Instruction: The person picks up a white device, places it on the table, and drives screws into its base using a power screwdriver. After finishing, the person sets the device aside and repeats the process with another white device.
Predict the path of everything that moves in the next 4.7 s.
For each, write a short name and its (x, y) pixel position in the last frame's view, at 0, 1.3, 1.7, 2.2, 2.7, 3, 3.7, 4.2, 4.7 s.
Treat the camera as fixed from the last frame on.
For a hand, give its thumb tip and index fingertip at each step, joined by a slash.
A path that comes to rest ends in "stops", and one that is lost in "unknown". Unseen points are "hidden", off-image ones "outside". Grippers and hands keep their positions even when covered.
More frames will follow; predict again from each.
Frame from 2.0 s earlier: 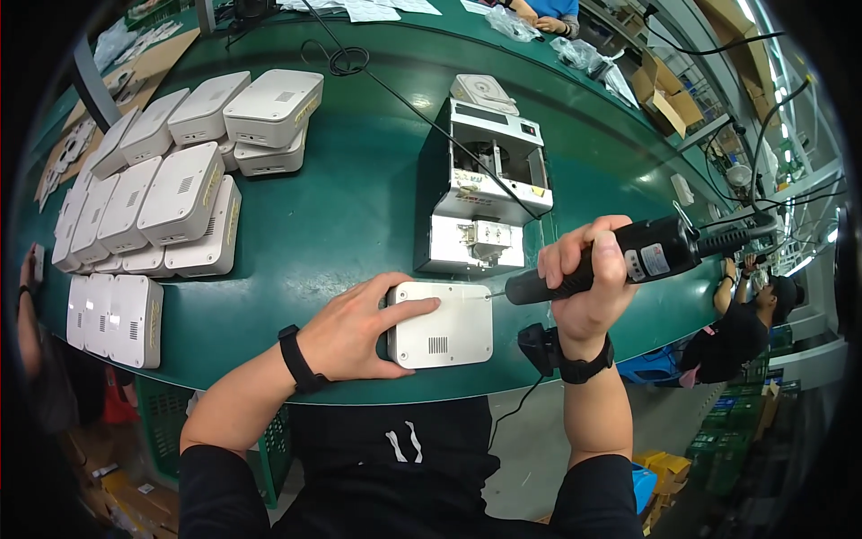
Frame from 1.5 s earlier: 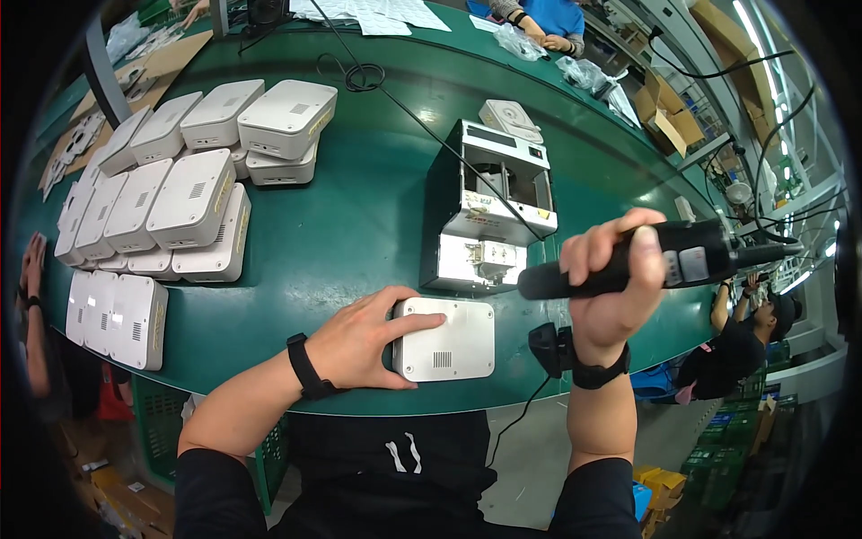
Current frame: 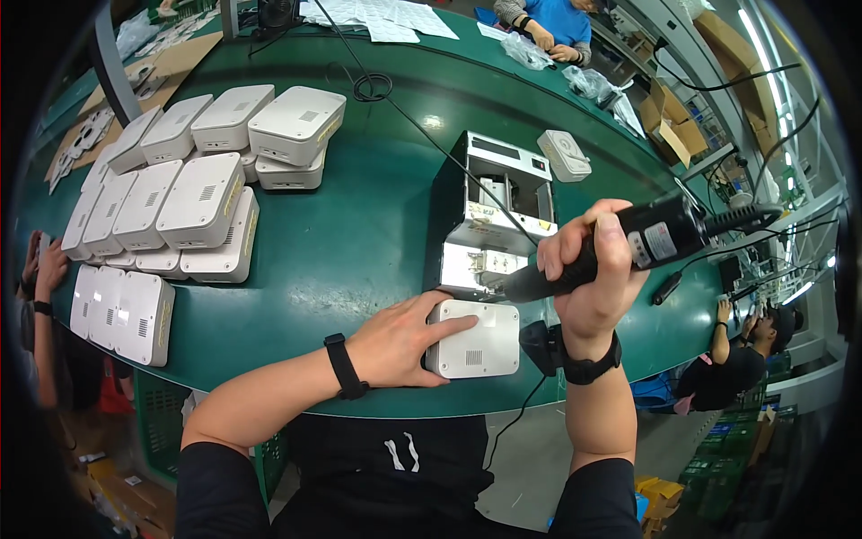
black power screwdriver: (609, 249) (612, 253) (617, 345) (630, 338) (683, 291) (615, 243) (611, 347) (635, 305) (607, 338)
white box-shaped device: (474, 340) (449, 334) stops
left hand: (444, 378)/(477, 319) (414, 369)/(446, 312) stops
right hand: (614, 218)/(598, 212) (618, 219)/(604, 212) (629, 327)/(611, 309) (671, 325)/(641, 303) (749, 289)/(730, 252) (638, 210)/(616, 207) (621, 329)/(604, 316) (648, 274)/(625, 261) (637, 312)/(606, 297)

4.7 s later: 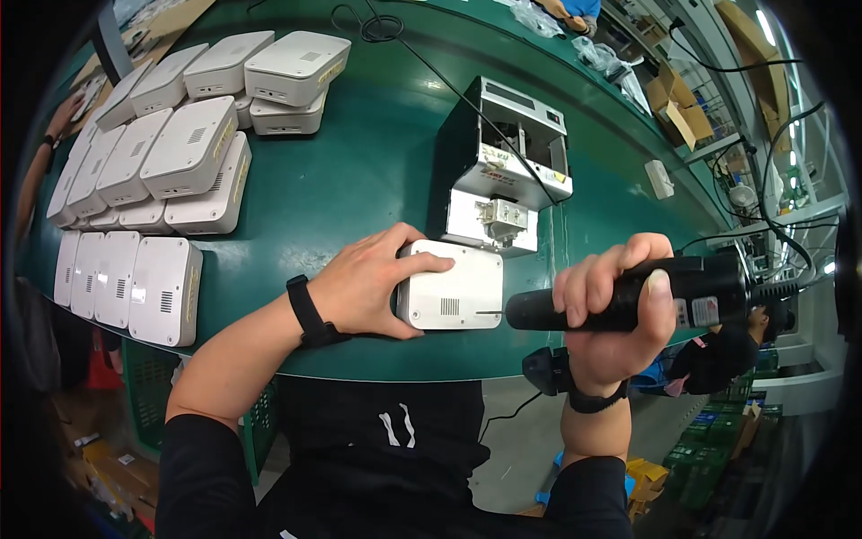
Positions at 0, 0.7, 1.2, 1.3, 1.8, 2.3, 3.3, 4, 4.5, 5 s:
black power screwdriver: (633, 296) (632, 281) (604, 325) (599, 331) (648, 215) (594, 327) (673, 332) (611, 297) (619, 309) (616, 290)
white box-shaped device: (453, 286) (452, 287) (452, 287) (453, 287) (460, 288) (442, 288) (417, 397) (431, 117) (581, 47) (581, 47)
white box-shaped device: (166, 291) (166, 291) (166, 291) (166, 291) (166, 291) (166, 291) (166, 291) (166, 291) (165, 289) (386, 312)
right hand: (665, 270)/(632, 252) (663, 245)/(628, 233) (617, 319)/(593, 290) (617, 326)/(592, 296) (681, 186)/(654, 173) (623, 334)/(590, 270) (702, 332)/(677, 272) (614, 272)/(619, 267) (632, 290)/(632, 284) (619, 264)/(616, 259)

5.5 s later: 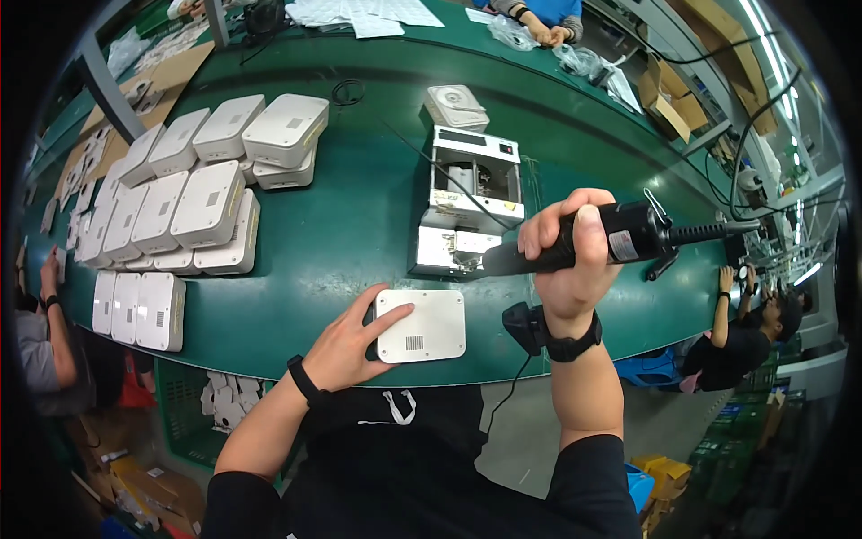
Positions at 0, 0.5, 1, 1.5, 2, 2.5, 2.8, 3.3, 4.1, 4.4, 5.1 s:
black power screwdriver: (582, 240) (565, 267) (552, 274) (562, 230) (531, 248) (568, 244) (547, 244) (508, 263) (578, 228) (560, 259) (559, 314)
white box-shaped device: (420, 325) (427, 319) (426, 317) (440, 313) (440, 314) (449, 316) (457, 317) (457, 318) (416, 307) stops
left hand: (395, 363)/(412, 308) (400, 353)/(420, 301) (402, 352)/(421, 299) (416, 349)/(438, 295) (414, 350)/(437, 294) (422, 351)/(446, 296) (429, 349)/(456, 297) (427, 351)/(456, 300) (393, 344)/(411, 292) stops
right hand: (586, 208)/(568, 201) (568, 242)/(556, 234) (549, 249)/(542, 244) (570, 200)/(553, 194) (529, 224)/(518, 219) (580, 214)/(564, 206) (552, 212)/(536, 207) (495, 247)/(493, 235) (590, 194)/(573, 187) (562, 226)/(545, 225) (570, 303)/(553, 288)

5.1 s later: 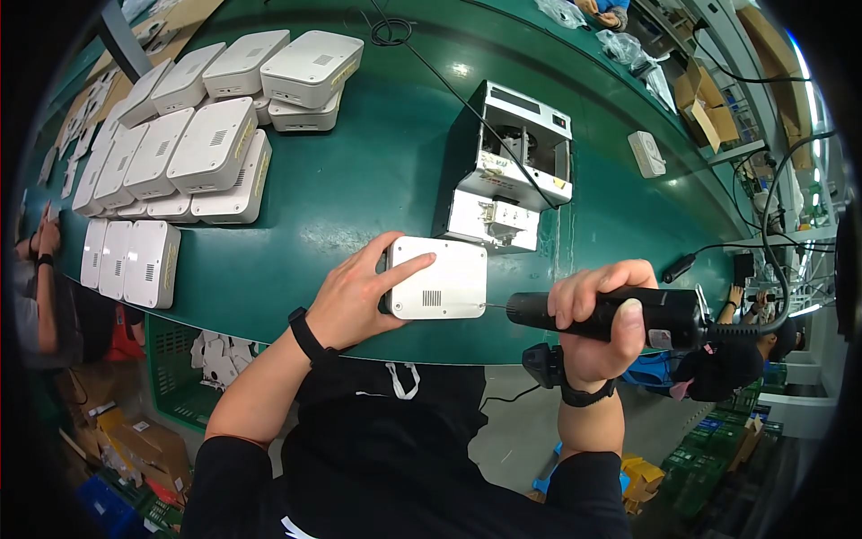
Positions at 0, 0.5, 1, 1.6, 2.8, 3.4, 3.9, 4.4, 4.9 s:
black power screwdriver: (609, 314) (584, 306) (618, 229) (561, 334) (544, 356) (483, 361) (643, 275) (616, 340) (612, 339)
white box-shaped device: (436, 279) (435, 275) (435, 284) (427, 284) (423, 285) (417, 290) (387, 374) (374, 221) (461, 23)
left hand: (406, 312)/(435, 257) (406, 312)/(436, 257) (410, 316)/(436, 262) (413, 316)/(440, 261) (415, 316)/(450, 261) (418, 317)/(452, 264) (377, 361)/(387, 293) (317, 206)/(348, 235) (394, 182)/(382, 149)
right hand: (626, 305)/(603, 283) (588, 294)/(575, 278) (633, 194)/(611, 185) (556, 340)/(549, 299) (557, 381)/(542, 311) (444, 388)/(466, 319) (735, 233)/(699, 226) (636, 324)/(629, 316) (624, 324)/(620, 314)

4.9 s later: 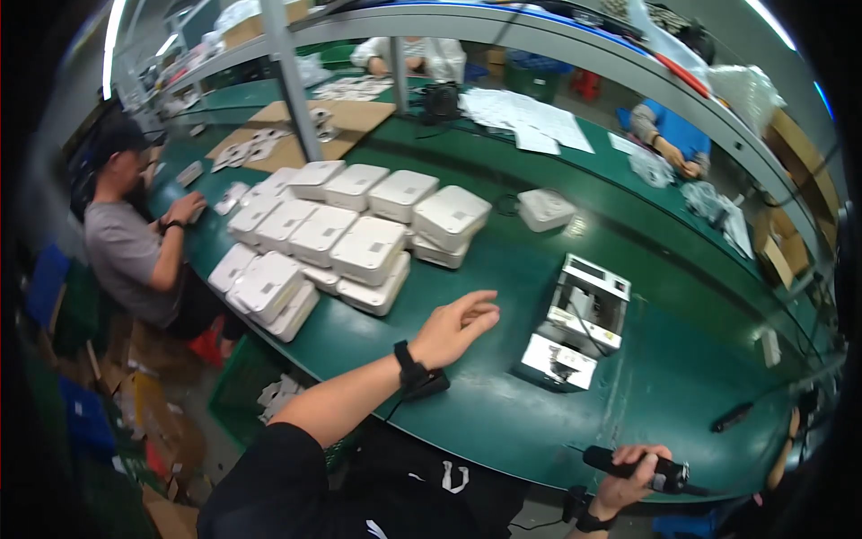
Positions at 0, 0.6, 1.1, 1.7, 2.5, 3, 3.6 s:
black power screwdriver: (637, 469) (637, 441) (652, 408) (635, 361) (623, 382) (626, 364) (605, 373)
white box-shaped device: (267, 286) (283, 301) (496, 419) (510, 411) (512, 413) (523, 410) (523, 409)
left hand: (491, 320)/(489, 293) (289, 337)/(272, 290) (471, 441)/(503, 405) (482, 435)/(514, 394) (485, 438)/(521, 396) (495, 436)/(532, 394) (495, 434)/(531, 395)
right hand: (650, 455)/(649, 448) (646, 432)/(647, 419) (679, 405)/(658, 381) (645, 333)/(631, 330) (628, 363)/(619, 358) (638, 342)/(624, 336) (614, 355)/(604, 348)

